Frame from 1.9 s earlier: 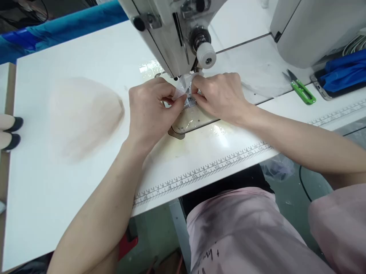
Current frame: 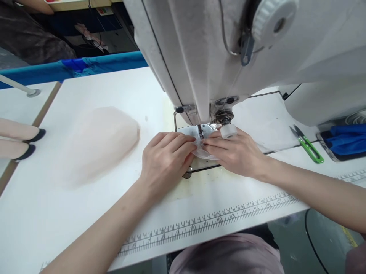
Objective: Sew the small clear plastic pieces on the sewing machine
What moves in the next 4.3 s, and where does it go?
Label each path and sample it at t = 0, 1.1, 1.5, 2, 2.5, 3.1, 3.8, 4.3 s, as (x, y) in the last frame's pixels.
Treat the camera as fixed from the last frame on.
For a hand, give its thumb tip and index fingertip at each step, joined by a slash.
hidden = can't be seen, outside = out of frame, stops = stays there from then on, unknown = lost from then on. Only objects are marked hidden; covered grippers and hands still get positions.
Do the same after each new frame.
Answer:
left hand: (192, 148)/(196, 149) (197, 150)/(203, 147) (198, 150)/(204, 150) (194, 152)/(205, 151) (197, 149)/(201, 146) (197, 151)/(201, 147) stops
right hand: (212, 146)/(206, 148) (207, 150)/(207, 139) (209, 140)/(208, 143) (216, 138)/(210, 142) (214, 143)/(209, 148) (215, 142)/(211, 146) (219, 139)/(215, 146) (216, 145)/(215, 152)

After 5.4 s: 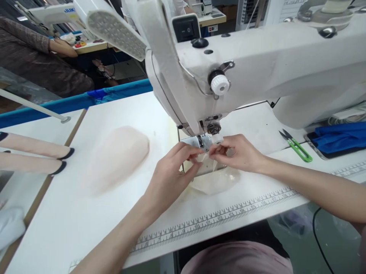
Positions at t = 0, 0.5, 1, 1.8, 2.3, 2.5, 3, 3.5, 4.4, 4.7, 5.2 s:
sheer translucent plastic piece: (212, 174) (211, 178) (213, 178) (212, 181) (212, 180) (213, 180) (215, 178) stops
left hand: (198, 160)/(203, 154) (199, 160)/(200, 163) (200, 161)/(200, 166) (200, 161)/(201, 169) (200, 160)/(199, 167) (201, 160)/(200, 166) (202, 161)/(202, 163) (204, 162)/(205, 164) (201, 161)/(202, 164) (206, 163)/(206, 168) (202, 162)/(203, 171)
right hand: (213, 156)/(210, 157) (211, 160)/(206, 157) (212, 162)/(208, 158) (213, 168)/(210, 170) (212, 167)/(215, 161) (211, 160)/(208, 155) (211, 158)/(211, 160) (209, 159)/(227, 164) (236, 198)/(249, 199) (212, 165)/(210, 156) (212, 162)/(213, 162)

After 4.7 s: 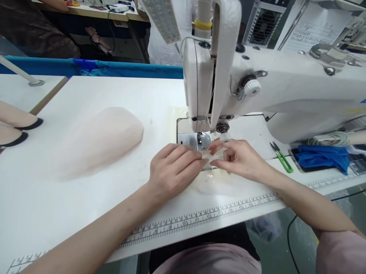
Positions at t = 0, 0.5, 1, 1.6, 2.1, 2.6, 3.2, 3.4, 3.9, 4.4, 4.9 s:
left hand: (206, 160)/(207, 164) (203, 158)/(203, 167) (200, 158)/(203, 161) (201, 157)/(201, 158) (202, 158)/(206, 157) (201, 159)/(204, 162) (201, 159)/(203, 162) (202, 159)/(203, 163) (205, 161)/(205, 165) (206, 162)/(203, 166) (203, 161)/(201, 164)
right hand: (211, 162)/(209, 154) (212, 160)/(213, 160) (215, 158)/(207, 159) (214, 156)/(210, 158) (214, 158)/(211, 161) (211, 159)/(209, 158) (211, 161)/(209, 157) (211, 160)/(209, 157) (214, 163)/(208, 162) (218, 166)/(207, 166) (215, 161)/(205, 160)

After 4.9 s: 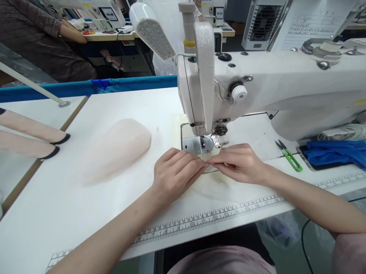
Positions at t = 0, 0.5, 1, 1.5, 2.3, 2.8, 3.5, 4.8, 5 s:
sheer translucent plastic piece: (213, 178) (213, 179) (213, 179) (214, 182) (215, 183) (217, 184) (244, 213) (213, 160) (209, 161)
left hand: (206, 164)/(203, 166) (206, 163)/(206, 158) (206, 163)/(205, 167) (207, 165)/(207, 166) (209, 165)/(206, 171) (209, 165)/(210, 166) (221, 185)/(222, 188) (210, 174)/(209, 160) (210, 172)/(208, 157)
right hand: (216, 163)/(207, 162) (215, 164)/(211, 163) (215, 166)/(213, 166) (217, 166)/(211, 168) (213, 167)/(212, 166) (217, 165)/(215, 168) (226, 176)/(231, 182) (218, 143)/(217, 143) (211, 155)/(211, 149)

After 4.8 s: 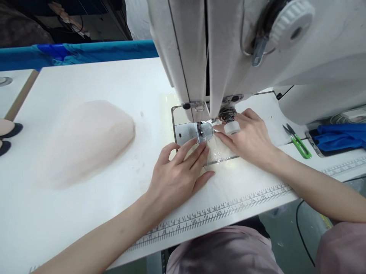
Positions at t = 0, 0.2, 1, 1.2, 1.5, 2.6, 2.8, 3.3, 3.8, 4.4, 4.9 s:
sheer translucent plastic piece: (214, 150) (209, 152) (209, 150) (210, 149) (210, 150) (216, 146) (211, 145) (207, 139) (209, 142) (209, 139) (212, 152)
left hand: (211, 168)/(209, 151) (211, 164)/(207, 147) (210, 164)/(210, 145) (211, 163)/(207, 144) (211, 162)/(207, 144) (202, 149)/(206, 143) (198, 142)/(203, 144) (194, 140)/(204, 138) (201, 140)/(204, 143) (203, 140)/(204, 147) (203, 157)/(209, 149)
right hand: (219, 130)/(217, 129) (211, 145)/(210, 137) (210, 140)/(208, 132) (209, 141)/(206, 131) (211, 139)/(206, 129) (239, 148)/(232, 140) (225, 148)/(205, 135) (212, 135)/(210, 136) (204, 142)/(214, 138) (206, 136)/(215, 139) (217, 142)/(213, 146)

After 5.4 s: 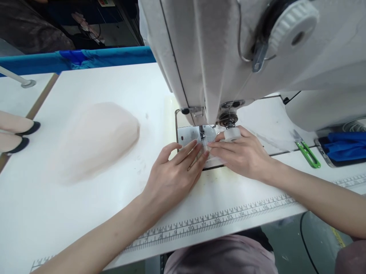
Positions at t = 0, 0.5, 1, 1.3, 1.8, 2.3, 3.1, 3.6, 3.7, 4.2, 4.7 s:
left hand: (200, 163)/(211, 153) (199, 157)/(208, 147) (201, 161)/(208, 152) (200, 161)/(206, 151) (201, 159)/(206, 148) (202, 154)/(205, 145) (179, 142)/(177, 130) (192, 153)/(200, 142) (201, 159)/(205, 146) (211, 166)/(207, 144) (213, 165)/(207, 144)
right hand: (218, 147)/(213, 153) (219, 141)/(211, 147) (215, 150)/(208, 147) (214, 150)/(208, 146) (214, 148)/(209, 144) (212, 146)/(209, 142) (215, 145)/(215, 140) (223, 151)/(210, 155) (222, 150)/(210, 154) (225, 146)/(210, 143) (221, 146)/(207, 142)

